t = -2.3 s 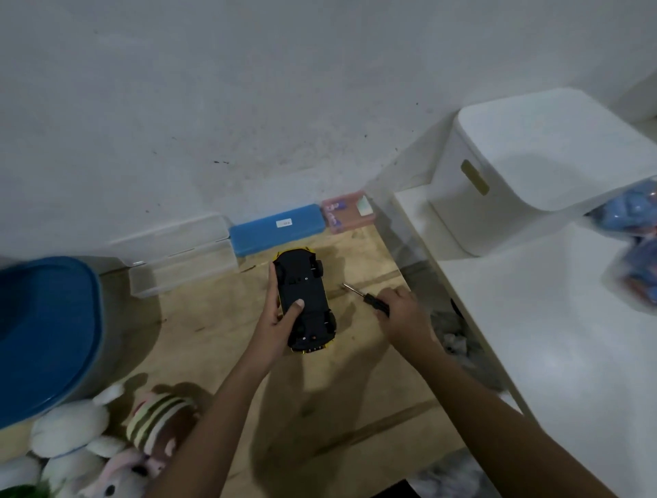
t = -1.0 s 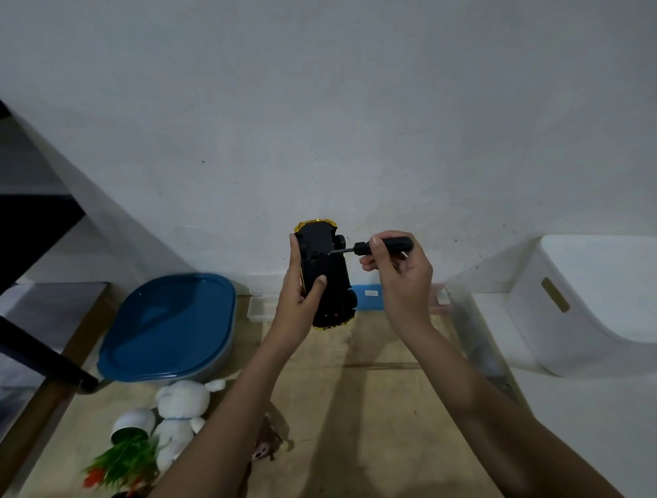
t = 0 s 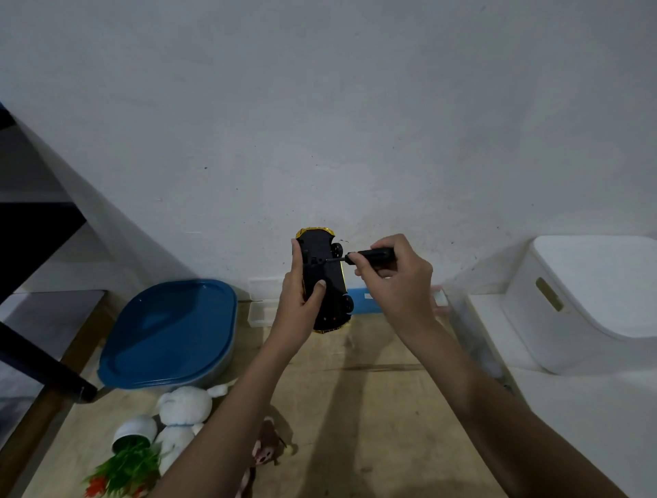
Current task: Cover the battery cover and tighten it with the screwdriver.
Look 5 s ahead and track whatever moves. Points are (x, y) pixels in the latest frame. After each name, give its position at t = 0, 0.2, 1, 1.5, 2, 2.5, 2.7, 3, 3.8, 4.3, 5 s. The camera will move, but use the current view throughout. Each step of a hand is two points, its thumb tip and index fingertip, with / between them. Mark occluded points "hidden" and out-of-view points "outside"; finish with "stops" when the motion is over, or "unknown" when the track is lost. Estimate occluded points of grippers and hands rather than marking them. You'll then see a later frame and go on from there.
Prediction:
gold toy car with black underside: (323, 279) (319, 280) (311, 283) (309, 285) (317, 284) (320, 277) (320, 277) (320, 276) (310, 273) (297, 264) (296, 265)
black-handled screwdriver: (361, 258) (357, 264) (346, 270) (350, 257) (359, 241) (348, 239) (348, 238) (346, 236) (362, 235) (338, 251) (339, 253)
left hand: (326, 276)/(296, 233) (322, 276)/(292, 232) (312, 278)/(286, 234) (306, 276)/(276, 240) (313, 283)/(290, 238) (315, 279)/(295, 233) (316, 278)/(295, 231) (318, 275)/(295, 228) (307, 274)/(280, 232) (299, 265)/(270, 224) (298, 265)/(269, 225)
right hand: (353, 253)/(372, 249) (352, 257)/(373, 264) (341, 260)/(351, 267) (349, 254)/(351, 255) (332, 251)/(346, 247) (326, 253)/(330, 242) (323, 253)/(330, 244) (323, 252)/(327, 244) (362, 226)/(353, 228) (336, 249)/(343, 245) (337, 252)/(344, 249)

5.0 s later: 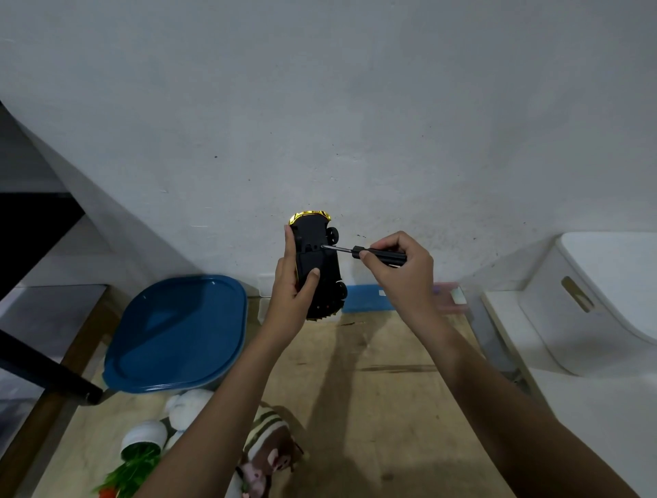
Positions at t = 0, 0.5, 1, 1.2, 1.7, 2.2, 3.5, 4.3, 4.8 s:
gold toy car with black underside: (317, 265) (315, 267) (319, 264) (321, 263) (322, 258) (327, 252) (329, 249) (333, 248) (336, 248)
black-handled screwdriver: (364, 253) (353, 255) (356, 244) (358, 240) (361, 232) (368, 228) (365, 223) (379, 210) (380, 212)
left hand: (319, 265)/(288, 221) (315, 268)/(291, 224) (320, 264)/(293, 220) (322, 262)/(296, 218) (324, 256)/(297, 211) (329, 251)/(302, 204) (329, 247)/(300, 199) stops
right hand: (362, 251)/(370, 249) (348, 252)/(354, 242) (354, 231)/(367, 224) (357, 226)/(372, 218) (361, 220)/(374, 213) (372, 215)/(384, 210) (368, 207)/(382, 213) (385, 190)/(396, 197) (385, 192)/(396, 197)

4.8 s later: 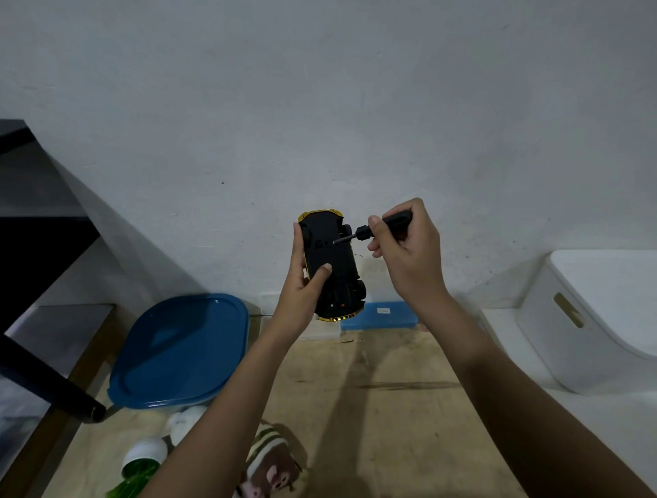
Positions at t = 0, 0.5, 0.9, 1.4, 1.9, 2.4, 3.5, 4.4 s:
gold toy car with black underside: (332, 265) (325, 268) (328, 266) (320, 257) (317, 254) (324, 253) (370, 274) (405, 264)
black-handled screwdriver: (370, 231) (359, 236) (365, 236) (360, 233) (359, 231) (362, 228) (414, 254) (459, 240)
left hand: (328, 262)/(295, 220) (326, 266)/(305, 221) (329, 263)/(306, 219) (321, 253)/(293, 207) (320, 252)/(291, 208) (327, 250)/(298, 206) (369, 275)/(348, 228) (404, 264)/(378, 219)
right hand: (374, 212)/(384, 218) (359, 232)/(365, 224) (365, 224)/(375, 221) (367, 223)/(377, 218) (363, 225)/(369, 219) (364, 219)/(376, 212) (420, 233)/(432, 240) (470, 214)/(476, 224)

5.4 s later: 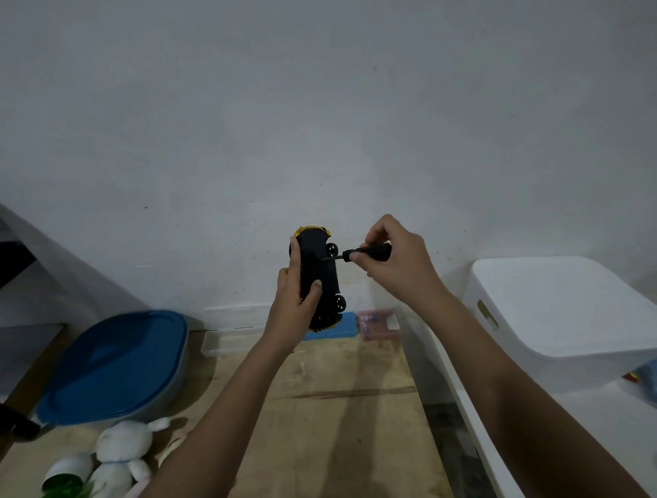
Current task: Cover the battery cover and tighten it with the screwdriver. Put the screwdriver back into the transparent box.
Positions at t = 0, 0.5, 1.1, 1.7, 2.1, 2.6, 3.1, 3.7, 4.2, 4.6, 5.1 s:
gold toy car with black underside: (318, 277) (321, 289) (326, 306) (334, 355) (357, 360) (378, 389) (377, 388) (380, 382) stops
black-handled screwdriver: (356, 255) (356, 272) (362, 293) (403, 339) (428, 360) (429, 362) (418, 351) (270, 330) (240, 333) (233, 331) (233, 331)
small transparent hinged box: (233, 336) (233, 336) (233, 336) (233, 336) (233, 336) (233, 336) (233, 336) (233, 336) (233, 336) (211, 308) (216, 319)
left hand: (318, 276)/(293, 233) (321, 289)/(294, 247) (328, 307)/(311, 264) (342, 362)/(333, 327) (372, 375)/(362, 341) (390, 378)/(376, 352) (390, 381)/(374, 354) (237, 351)/(207, 332) (232, 342)/(208, 330) (233, 341)/(209, 330) (233, 345)/(211, 335)
right hand: (355, 247)/(369, 240) (355, 267)/(363, 262) (363, 280)/(366, 300) (405, 342)/(405, 348) (428, 361)/(428, 366) (431, 364)/(429, 368) (420, 352)/(419, 359) (272, 335)/(271, 329) (250, 339)/(243, 329) (248, 323)/(247, 306) (243, 338)/(241, 325)

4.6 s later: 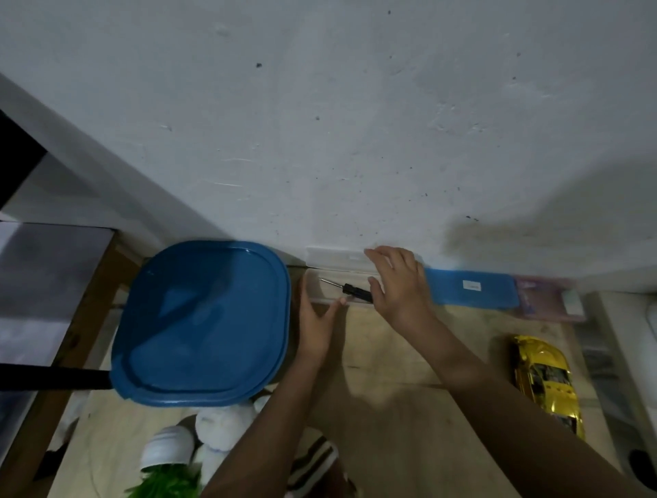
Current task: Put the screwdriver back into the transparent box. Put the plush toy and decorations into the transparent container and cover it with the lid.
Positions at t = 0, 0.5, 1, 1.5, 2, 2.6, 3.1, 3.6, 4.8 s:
blue container lid: (202, 323) (202, 323) (202, 323) (202, 323) (202, 323) (216, 318) (194, 331) (164, 291) (422, 407)
left hand: (345, 298)/(307, 272) (342, 300)/(308, 276) (325, 283)/(306, 272) (338, 292)/(320, 274) (121, 412)/(78, 370) (148, 421)/(126, 358) (154, 419)/(135, 364) (158, 408)/(139, 353) (184, 458)/(204, 431)
right hand: (371, 280)/(369, 253) (361, 298)/(356, 276) (362, 295)/(354, 272) (381, 296)/(368, 280) (211, 350)/(200, 340) (103, 393)/(131, 370) (89, 395)/(101, 393) (117, 371)/(142, 365) outside/(258, 469)

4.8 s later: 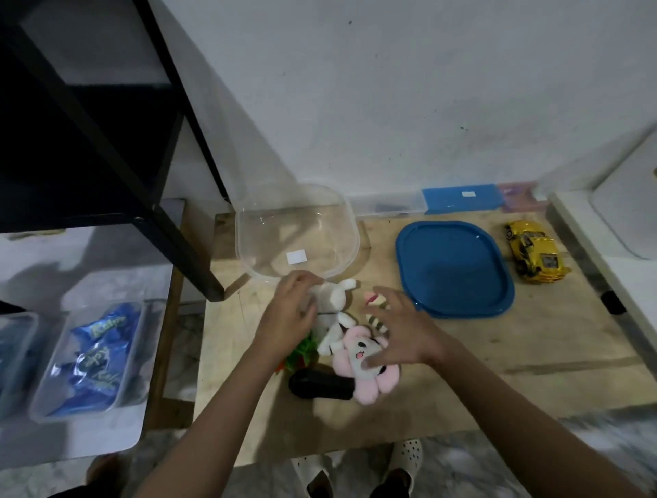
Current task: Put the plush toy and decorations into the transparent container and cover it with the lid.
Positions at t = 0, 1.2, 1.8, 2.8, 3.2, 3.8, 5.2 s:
white plush toy: (331, 312) (365, 319) (291, 212) (295, 235) (293, 234) (286, 237) (286, 237)
pink plush toy: (364, 363) (410, 315) (331, 240) (306, 272) (306, 271) stops
brown striped plush toy: (378, 313) (434, 281) (350, 198) (328, 236) (326, 234) (331, 242) (331, 242)
artificial plant in white pot: (299, 355) (299, 355) (299, 355) (299, 355) (299, 355) (299, 355) (290, 313)
black handheld object: (320, 385) (320, 385) (320, 385) (320, 385) (320, 385) (320, 385) (408, 376)
left hand: (312, 298)/(323, 277) (351, 329)/(368, 298) (292, 236)/(281, 202) (291, 258)/(284, 220) (297, 263)/(287, 222) (284, 261)/(280, 234) (281, 296)/(282, 293)
right hand: (360, 368)/(357, 312) (398, 322)/(416, 292) (323, 251)/(328, 218) (301, 266)/(312, 233) (304, 265)/(317, 223) (320, 264)/(318, 245) (411, 391)/(405, 367)

